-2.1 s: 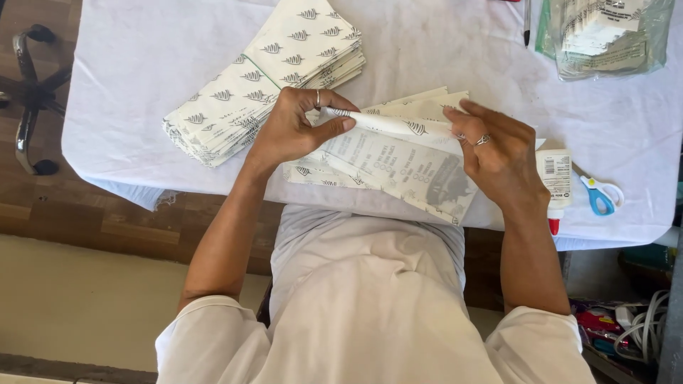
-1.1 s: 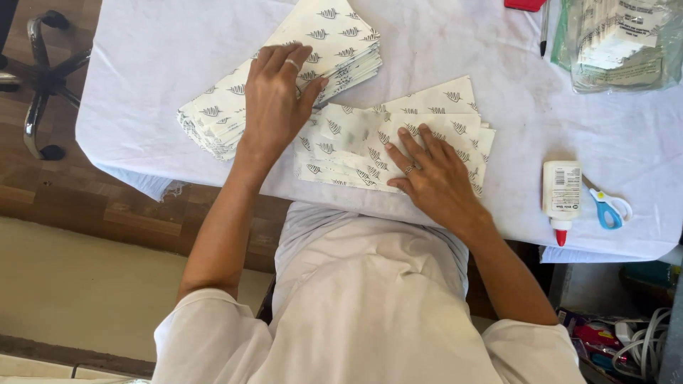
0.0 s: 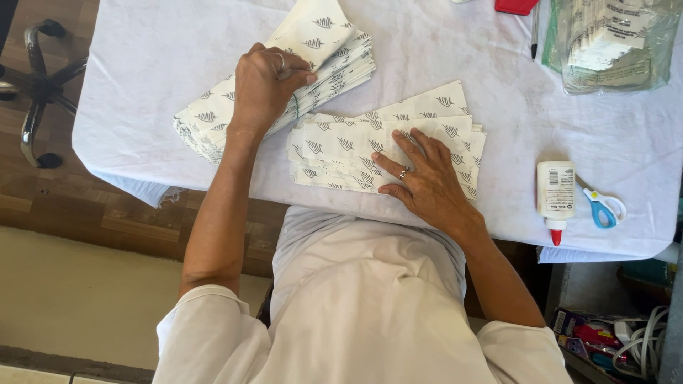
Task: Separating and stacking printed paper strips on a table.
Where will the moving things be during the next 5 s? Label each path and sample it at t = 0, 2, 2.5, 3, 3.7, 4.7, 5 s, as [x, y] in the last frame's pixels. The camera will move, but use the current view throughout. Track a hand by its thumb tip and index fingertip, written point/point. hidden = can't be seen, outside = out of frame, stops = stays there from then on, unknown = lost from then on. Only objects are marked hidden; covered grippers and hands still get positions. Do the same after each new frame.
leaf-printed paper strip: [280, 66] hidden [407, 135] [417, 167] [414, 176] [445, 159] [502, 134]
left hand: [314, 77]/[307, 74] [404, 68]/[417, 71] [417, 173]/[395, 164] [351, 127]/[367, 119] [364, 146]/[363, 130] [338, 124]/[350, 123] [317, 135]/[345, 133]

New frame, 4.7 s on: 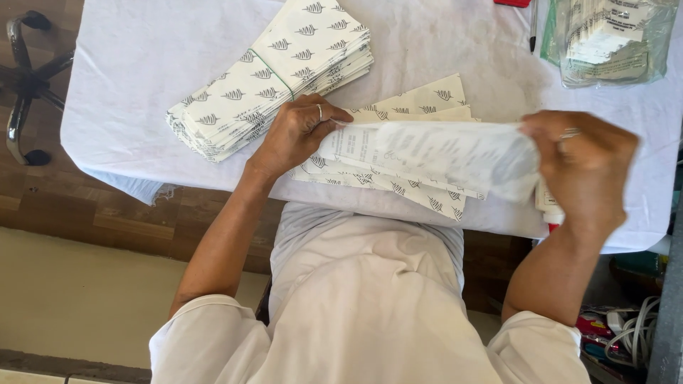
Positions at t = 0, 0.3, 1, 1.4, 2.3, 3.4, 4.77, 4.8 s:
leaf-printed paper strip: [443, 156] [500, 131] [386, 148] [386, 149] [386, 149] [386, 149] hidden hidden
leaf-printed paper strip: [270, 70] [270, 70] [270, 70] [279, 63] [380, 78] [382, 29] [432, 124] [432, 127]
left hand: [336, 121]/[347, 120] [314, 132]/[342, 130] [316, 90]/[296, 66] [317, 60]/[309, 87] [382, 85]/[379, 87] [253, 59]/[255, 83] [411, 137]/[424, 101] [412, 138]/[424, 102]
right hand: [528, 115]/[525, 124] [578, 91]/[578, 86] [392, 181]/[400, 162] [402, 177]/[409, 162] [461, 89]/[471, 73] outside [516, 116]/[514, 115] [510, 121]/[511, 121]

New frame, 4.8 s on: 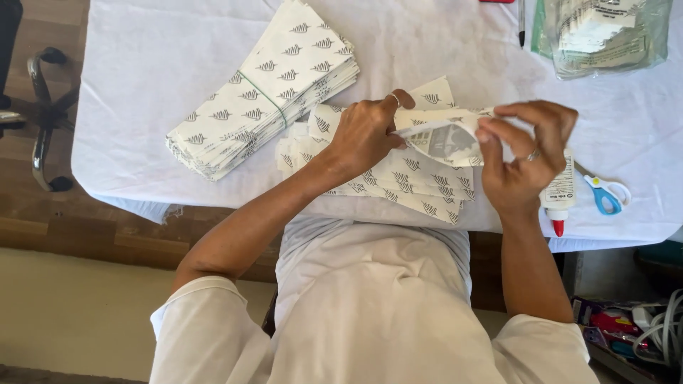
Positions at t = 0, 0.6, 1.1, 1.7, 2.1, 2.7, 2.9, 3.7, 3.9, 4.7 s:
leaf-printed paper strip: [411, 132] [390, 154] [381, 175] [503, 169] [402, 174] [504, 142] [497, 93] [374, 161] [374, 161] hidden
leaf-printed paper strip: [261, 91] [261, 91] [261, 91] [261, 91] [261, 91] [261, 91] [261, 91] [256, 87] [300, 61] [380, 160]
left hand: [399, 144]/[406, 108] [396, 130]/[399, 125] [415, 155]/[411, 142] [385, 130]/[381, 149] [321, 126]/[335, 89] [329, 140]/[338, 145] [326, 172]/[340, 171] [284, 85]/[279, 97] [325, 68]/[322, 85] [410, 134]/[392, 123]
right hand: [482, 121]/[483, 120] [417, 160]/[425, 159] [430, 144]/[433, 150] [639, 158]/[637, 176] [457, 136]/[458, 142] [641, 117]/[624, 129] [605, 96]/[595, 74] [393, 186]/[396, 168] [411, 164]/[416, 146] [414, 126]/[429, 123]

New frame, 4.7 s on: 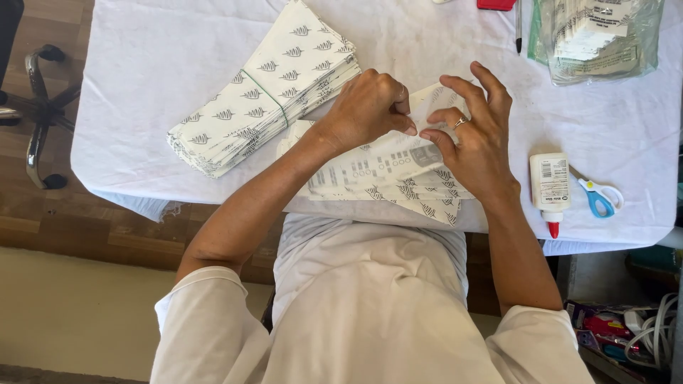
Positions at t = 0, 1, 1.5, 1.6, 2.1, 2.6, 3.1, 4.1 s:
leaf-printed paper strip: [384, 158] [419, 132] [408, 154] [408, 157] [497, 102] [382, 155] [381, 159] hidden
leaf-printed paper strip: [264, 91] [264, 91] [264, 91] [264, 91] [264, 91] [264, 91] [266, 68] [390, 156]
left hand: [415, 133]/[397, 122] [378, 168]/[375, 172] [378, 124]/[376, 84] [361, 122]/[368, 112] [355, 174]/[354, 163] [298, 99]/[279, 76] [293, 67]/[292, 78] [400, 124]/[393, 113]
right hand: [420, 125]/[435, 122] [513, 96]/[514, 102] [497, 114]/[488, 110] [501, 114]/[487, 113] [628, 86]/[616, 90] [433, 176]/[422, 170] [419, 178]/[428, 167] [435, 147]/[451, 150]

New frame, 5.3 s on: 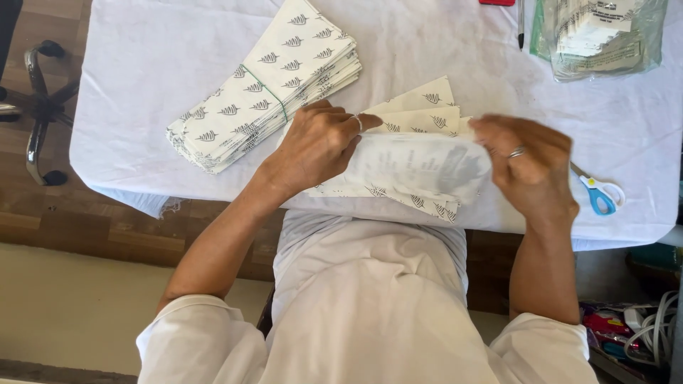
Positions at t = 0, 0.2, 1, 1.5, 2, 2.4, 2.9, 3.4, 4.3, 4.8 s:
leaf-printed paper strip: [406, 163] [452, 151] [381, 148] [373, 151] hidden hidden hidden hidden hidden hidden
leaf-printed paper strip: [264, 85] [264, 85] [264, 85] [259, 74] [406, 120] [387, 162] [506, 128] [465, 88] [425, 155] [477, 203]
left hand: [349, 127]/[373, 121] [345, 127]/[357, 123] [301, 99]/[280, 73] [279, 80]/[278, 91] [417, 96]/[401, 104] [430, 139]/[410, 130] [363, 75]/[393, 59] [430, 202]/[386, 180] [358, 127]/[358, 117] [348, 147]/[337, 138]
right hand: [489, 127]/[480, 130] [573, 104]/[567, 114] [464, 111]/[451, 114] [408, 195]/[408, 166] [482, 121]/[493, 99] [434, 141]/[456, 113] [594, 118]/[598, 131] [526, 111]/[525, 120] [517, 119]/[521, 129] [490, 92]/[482, 94]

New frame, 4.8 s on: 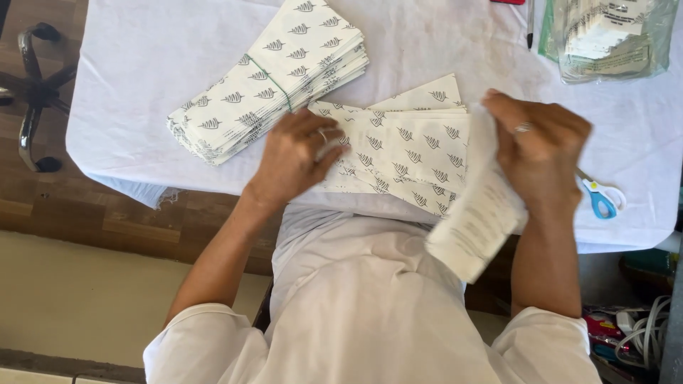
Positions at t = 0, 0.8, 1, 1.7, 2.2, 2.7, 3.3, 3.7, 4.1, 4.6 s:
leaf-printed paper strip: [480, 208] [370, 139] [378, 151] [378, 151] hidden hidden hidden hidden hidden hidden
leaf-printed paper strip: [268, 75] [268, 75] [268, 75] [266, 70] [408, 98] [392, 167] [501, 145] [429, 127] [433, 145] [442, 123]
left hand: [352, 147]/[341, 138] [300, 91]/[286, 85] [306, 93]/[285, 78] [298, 81]/[292, 72] [414, 76]/[404, 82] [436, 128]/[422, 116] [409, 121]/[417, 119] [332, 127]/[361, 73] [341, 125]/[337, 126] [293, 130]/[327, 122]
right hand: [498, 97]/[490, 98] [395, 201]/[396, 169] [401, 199]/[402, 175] [429, 185]/[432, 163] [497, 121]/[504, 109] [443, 133]/[468, 110] [593, 95]/[610, 109] [522, 106]/[531, 109] [547, 98]/[550, 105] [522, 78]/[518, 83]

